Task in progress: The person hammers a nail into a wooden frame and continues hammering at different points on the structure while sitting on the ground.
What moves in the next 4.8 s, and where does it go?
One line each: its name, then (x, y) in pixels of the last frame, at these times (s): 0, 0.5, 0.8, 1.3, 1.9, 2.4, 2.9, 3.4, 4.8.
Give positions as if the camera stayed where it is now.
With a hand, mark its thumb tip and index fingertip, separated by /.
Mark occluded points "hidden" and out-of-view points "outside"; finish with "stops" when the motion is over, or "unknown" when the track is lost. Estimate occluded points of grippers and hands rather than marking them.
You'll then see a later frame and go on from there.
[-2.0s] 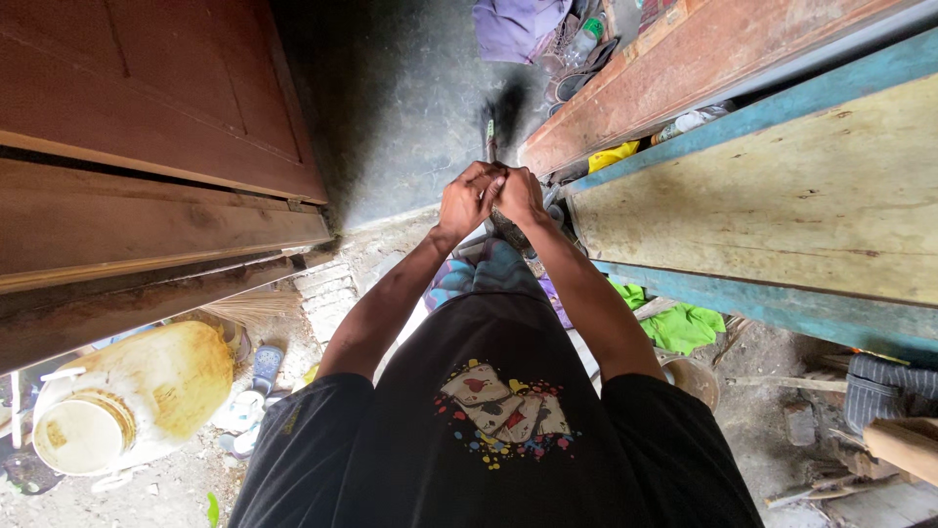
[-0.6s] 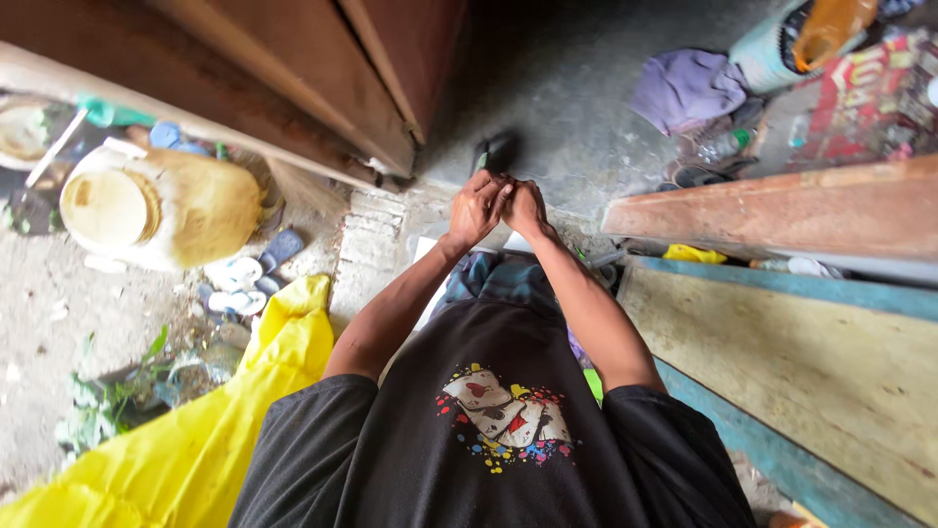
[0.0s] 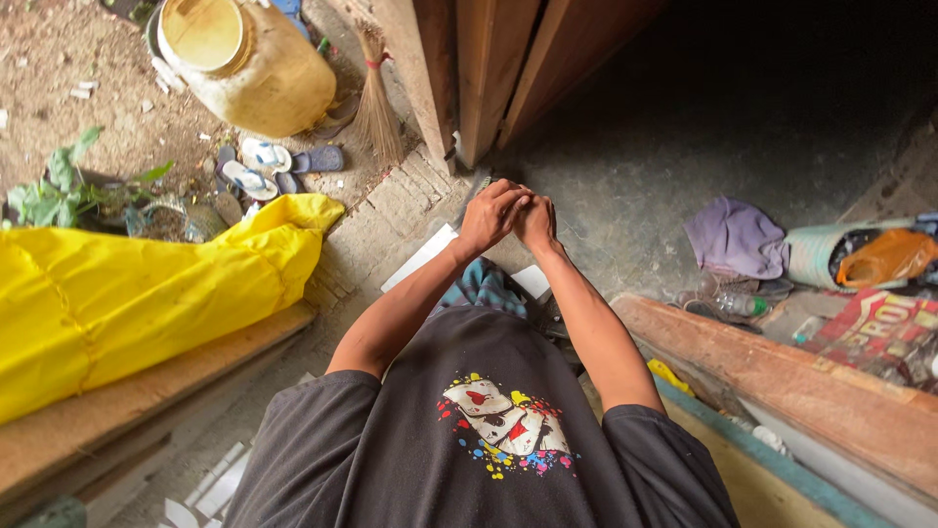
wooden-handled broom with black bristles: (484, 186) (494, 191) (501, 194) (490, 205) (518, 181) (557, 161) (563, 153) (618, 141) (644, 128)
left hand: (525, 200)/(526, 194) (516, 215)/(517, 210) (533, 214)/(533, 207) (533, 217)/(532, 214) (554, 204)/(553, 197) (607, 190)/(605, 183) (651, 166)/(637, 166) (636, 154)/(628, 154) (628, 133)/(625, 137)
right hand: (508, 196)/(511, 194) (505, 212)/(499, 200) (519, 205)/(518, 201) (519, 216)/(515, 207) (532, 197)/(531, 191) (576, 183)/(579, 185) (614, 165)/(613, 173) (614, 164)/(616, 165) (610, 147)/(614, 145)

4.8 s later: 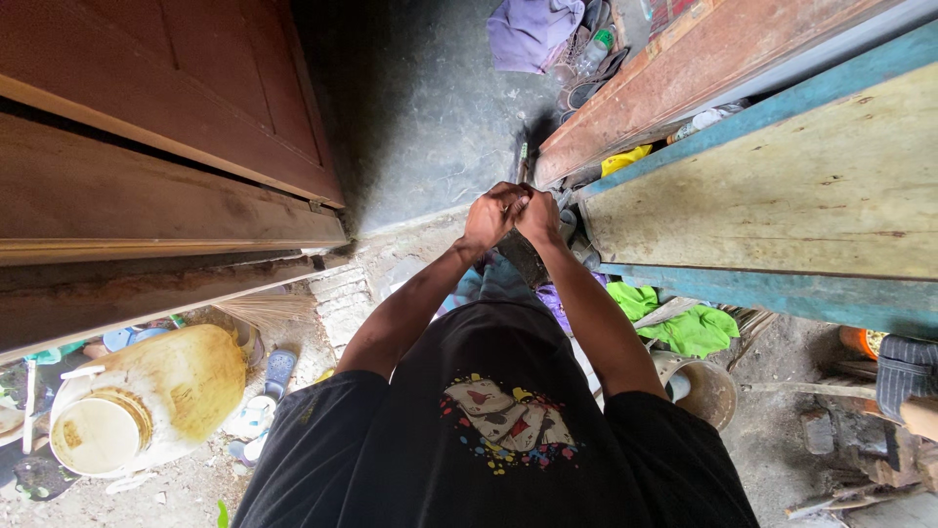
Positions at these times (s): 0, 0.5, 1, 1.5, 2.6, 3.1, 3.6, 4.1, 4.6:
wooden-handled broom with black bristles: (522, 169) (528, 188) (535, 203) (529, 209) (522, 198) (510, 194) (530, 130) (558, 76) (559, 64)
left hand: (526, 200)/(525, 199) (526, 204)/(525, 200) (534, 236)/(535, 231) (518, 227)/(519, 223) (523, 229)/(522, 224) (515, 213)/(515, 208) (523, 169)/(524, 164) (552, 100)/(551, 97) (563, 71)/(560, 70)
right hand: (517, 199)/(516, 191) (518, 205)/(520, 206) (519, 233)/(521, 226) (509, 230)/(512, 231) (511, 228)/(512, 220) (504, 216)/(506, 219) (508, 175)/(509, 165) (535, 123)/(536, 120) (545, 107)/(547, 104)

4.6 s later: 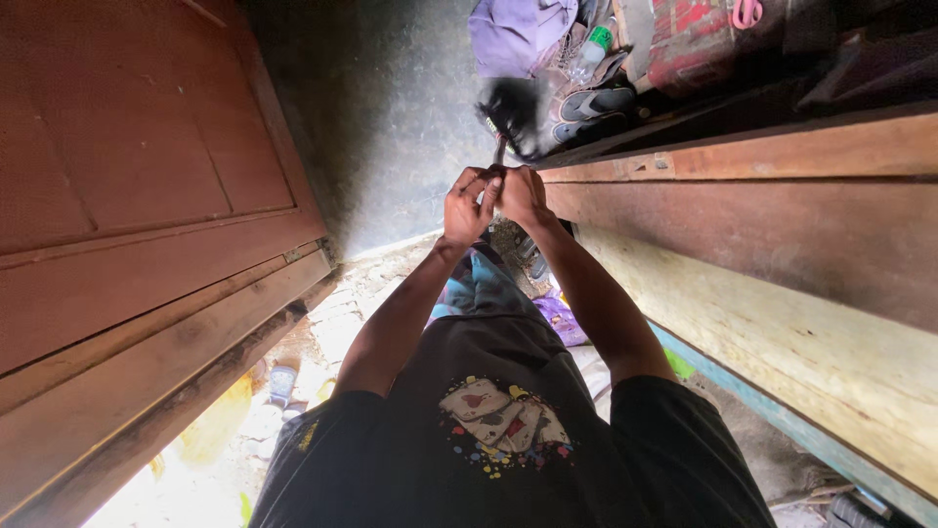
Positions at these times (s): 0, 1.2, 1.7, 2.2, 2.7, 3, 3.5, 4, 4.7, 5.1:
wooden-handled broom with black bristles: (500, 150) (472, 182) (484, 242) (468, 268) (421, 288) (458, 304) (425, 337) (442, 350) (502, 356) (533, 359)
left hand: (497, 179)/(496, 173) (508, 202)/(507, 195) (482, 272)/(485, 264) (470, 300)/(472, 291) (451, 335)/(453, 325) (441, 340)/(442, 335) (431, 383)/(433, 375) (439, 402)/(442, 392) (491, 397)/(493, 387) (519, 397)/(523, 386)
right hand: (493, 185)/(495, 181) (495, 202)/(498, 196) (475, 251)/(481, 248) (466, 277)/(470, 272) (446, 300)/(449, 290) (445, 308)/(449, 303) (433, 347)/(434, 339) (437, 362)/(440, 350) (484, 359)/(485, 349) (510, 356)/(513, 350)

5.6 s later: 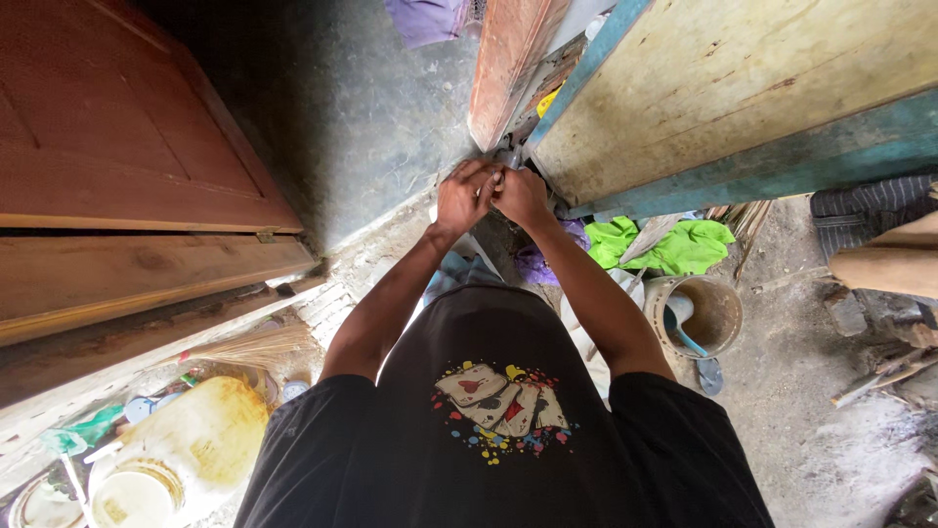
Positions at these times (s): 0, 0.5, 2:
wooden-handled broom with black bristles: (506, 158) (454, 186) (447, 197)
left hand: (497, 176)/(499, 168) (458, 194)/(460, 183) (445, 202)/(445, 192)
right hand: (489, 186)/(498, 179) (455, 202)/(456, 164) (442, 209)/(463, 162)

